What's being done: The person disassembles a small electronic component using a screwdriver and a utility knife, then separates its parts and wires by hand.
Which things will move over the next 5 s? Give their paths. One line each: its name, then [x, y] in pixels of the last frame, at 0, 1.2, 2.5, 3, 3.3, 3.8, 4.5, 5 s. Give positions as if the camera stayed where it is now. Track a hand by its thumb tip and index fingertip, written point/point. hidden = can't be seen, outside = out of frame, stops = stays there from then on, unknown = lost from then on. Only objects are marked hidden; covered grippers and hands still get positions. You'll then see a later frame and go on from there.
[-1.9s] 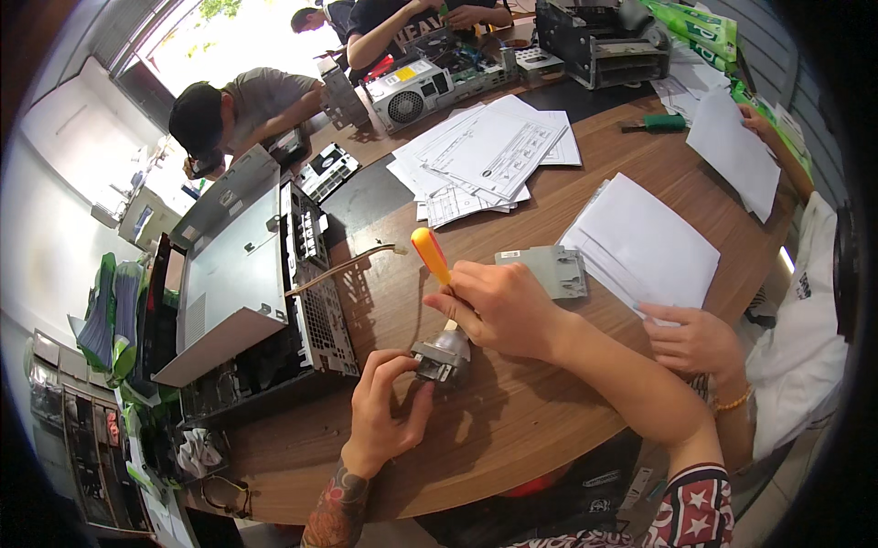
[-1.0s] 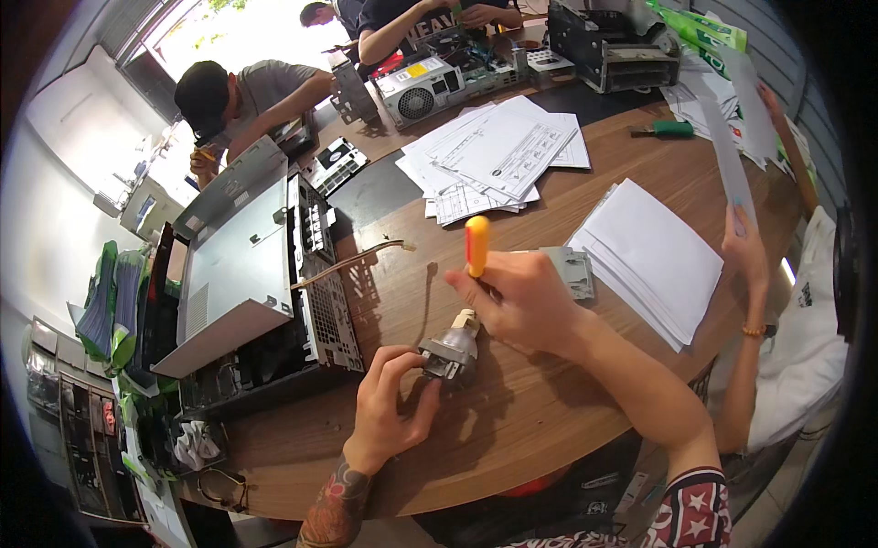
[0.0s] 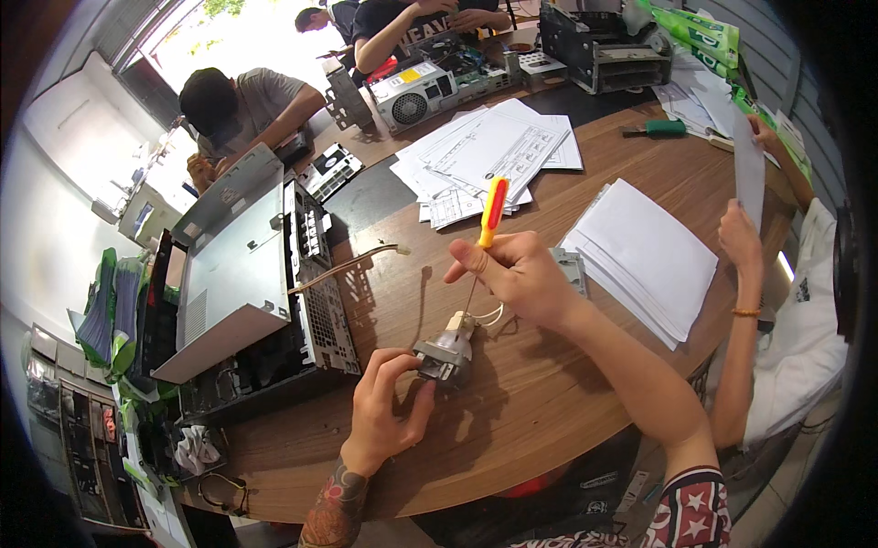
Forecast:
yellow and red screwdriver: [487, 237] [454, 243] [432, 288] [428, 290] [430, 289] [418, 295] stops
small projector lamp with wires: [446, 351] [405, 328] stops
flat grey ballast module: [567, 270] [480, 273] [478, 263] stops
left hand: [429, 384]/[417, 356] [410, 363]/[396, 340] [422, 372]/[400, 340] stops
right hand: [450, 254]/[456, 275] [467, 266]/[484, 269] [456, 301]/[476, 298] [456, 302]/[471, 297] [456, 299]/[472, 295] [449, 306]/[468, 303] stops

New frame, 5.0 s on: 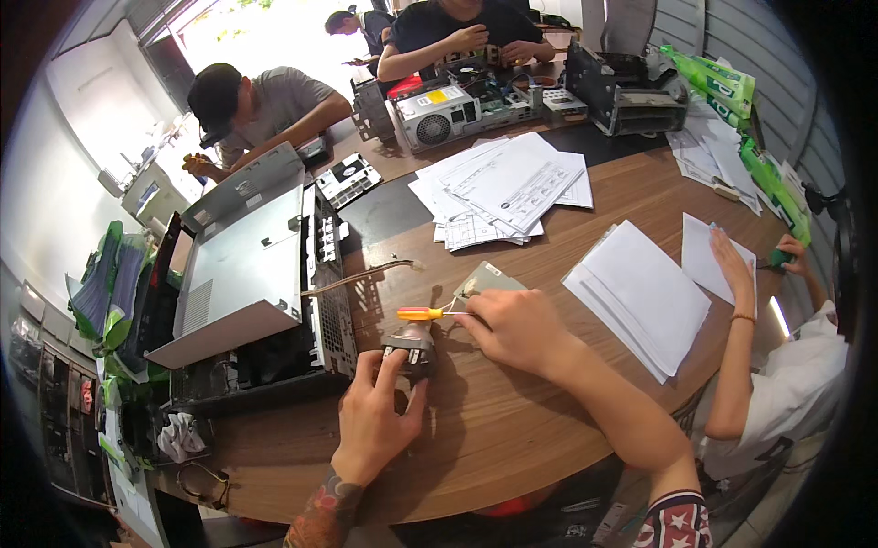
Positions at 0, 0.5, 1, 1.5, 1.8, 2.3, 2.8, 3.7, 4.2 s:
yellow and red screwdriver: [432, 314] [430, 311] [433, 312] [437, 302] [443, 302] [441, 302] [443, 304] [426, 305] [413, 314]

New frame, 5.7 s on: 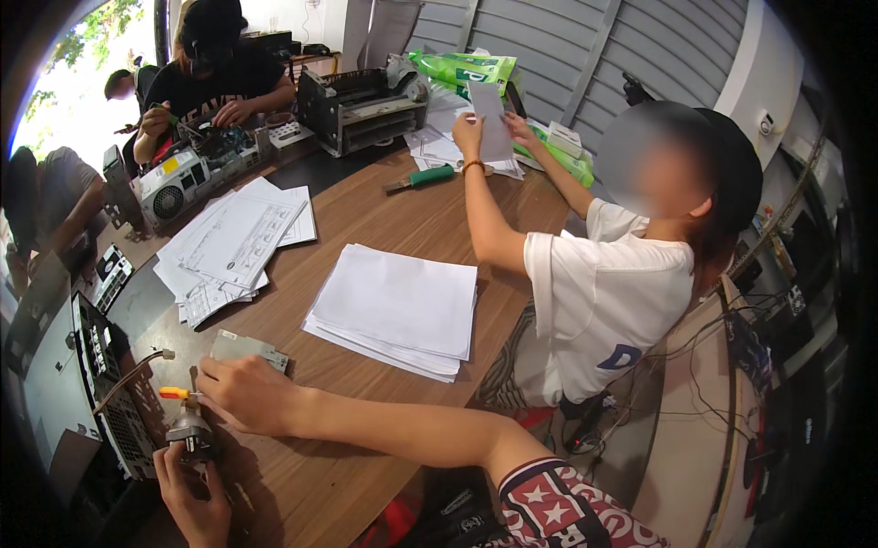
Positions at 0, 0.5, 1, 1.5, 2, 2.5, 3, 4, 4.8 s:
yellow and red screwdriver: [182, 393] [183, 400] [184, 401] [182, 400] [190, 400] [196, 386] [185, 391] [180, 406] [209, 383]
small projector lamp with wires: [191, 432] [189, 431] [188, 430] [190, 433] [191, 436] [194, 431] [189, 433] [188, 434] [207, 425]
flat grey ballast module: [250, 351] [249, 352] [246, 351] [247, 352] [245, 352] [232, 347] [245, 351] [242, 356] [250, 346]
left hand: [202, 471]/[182, 444] [202, 473]/[182, 445] [202, 471]/[183, 446] [202, 473]/[184, 448] [215, 476]/[189, 448] [219, 471]/[191, 444] [205, 475]/[184, 449] [203, 474]/[183, 449] [237, 463]/[208, 435]
right hand: [205, 401]/[212, 392] [214, 407]/[214, 394] [209, 402]/[214, 392] [217, 404]/[218, 393] [216, 402]/[224, 394] [219, 392]/[228, 384] [206, 399]/[214, 390] [203, 406]/[216, 399] [235, 389]/[245, 386]

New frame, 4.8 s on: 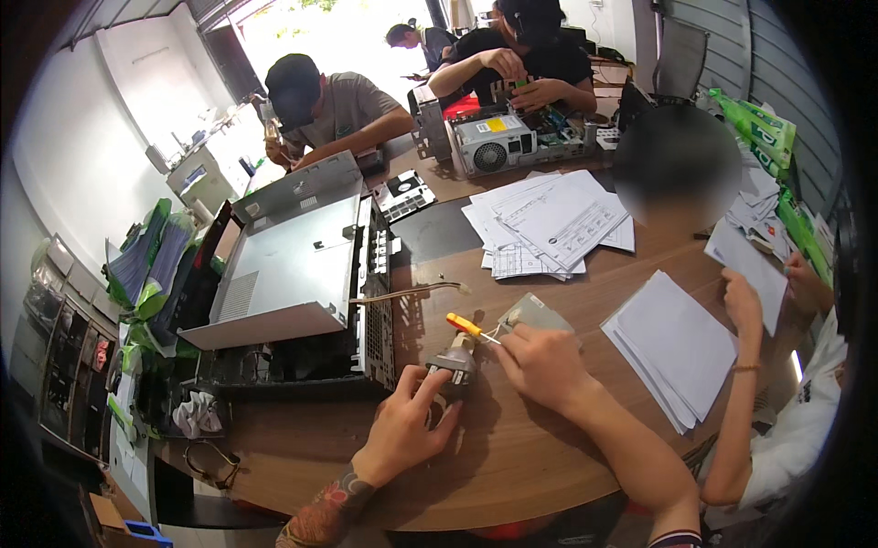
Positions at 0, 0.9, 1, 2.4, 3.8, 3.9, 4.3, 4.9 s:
yellow and red screwdriver: [475, 330] [457, 321] [462, 326] [454, 325] [440, 331] [436, 331] [438, 334] [446, 336]
left hand: [454, 406]/[449, 372] [447, 406]/[442, 373] [448, 406]/[442, 373] [443, 405]/[435, 372] [430, 395]/[428, 370] [420, 398]/[421, 371] [427, 401]/[425, 371] [438, 406]/[432, 375]
right hand: [497, 346]/[507, 348] [483, 344]/[502, 350] [485, 346]/[502, 352] [477, 344]/[485, 344] [467, 345]/[476, 336] [462, 341]/[479, 339] [469, 341]/[481, 336] [478, 342]/[491, 341]

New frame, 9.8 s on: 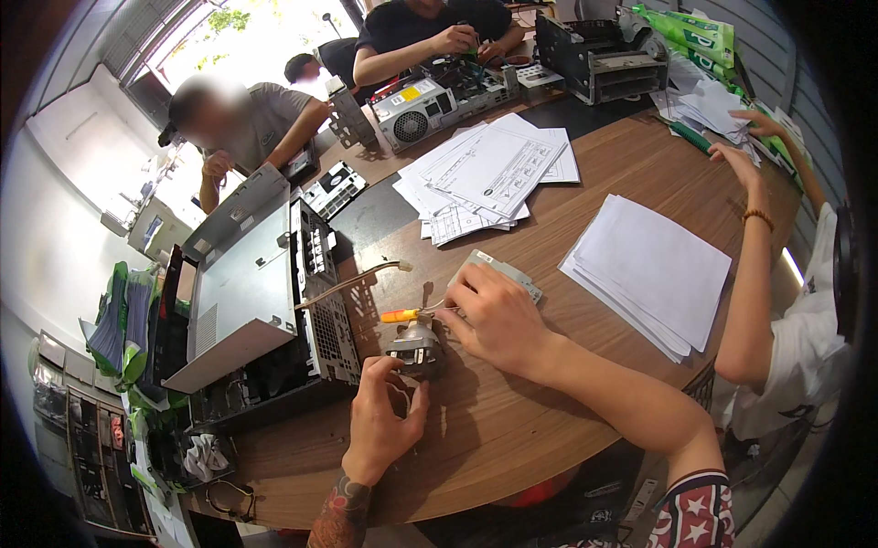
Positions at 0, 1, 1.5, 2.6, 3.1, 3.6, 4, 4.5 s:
yellow and red screwdriver: [410, 315] [408, 316] [404, 321] [322, 469] [324, 489] [331, 487] [340, 483] [384, 505]
green utility knife: [690, 137] [690, 137] [690, 137] [690, 137] [690, 137] [680, 206] [652, 294] [567, 439]
left hand: [423, 386]/[398, 360] [418, 389]/[396, 362] [409, 388]/[387, 361] [313, 472]/[303, 464] [327, 496]/[319, 496] [338, 492]/[321, 494] [343, 491]/[329, 490] [385, 505]/[368, 508]
right hand: [440, 313]/[457, 309] [440, 314]/[453, 305] [433, 315]/[445, 306] [634, 106]/[631, 100] [679, 138]/[684, 127] [695, 127]/[705, 121] [659, 99]/[659, 96] [562, 471]/[526, 458]

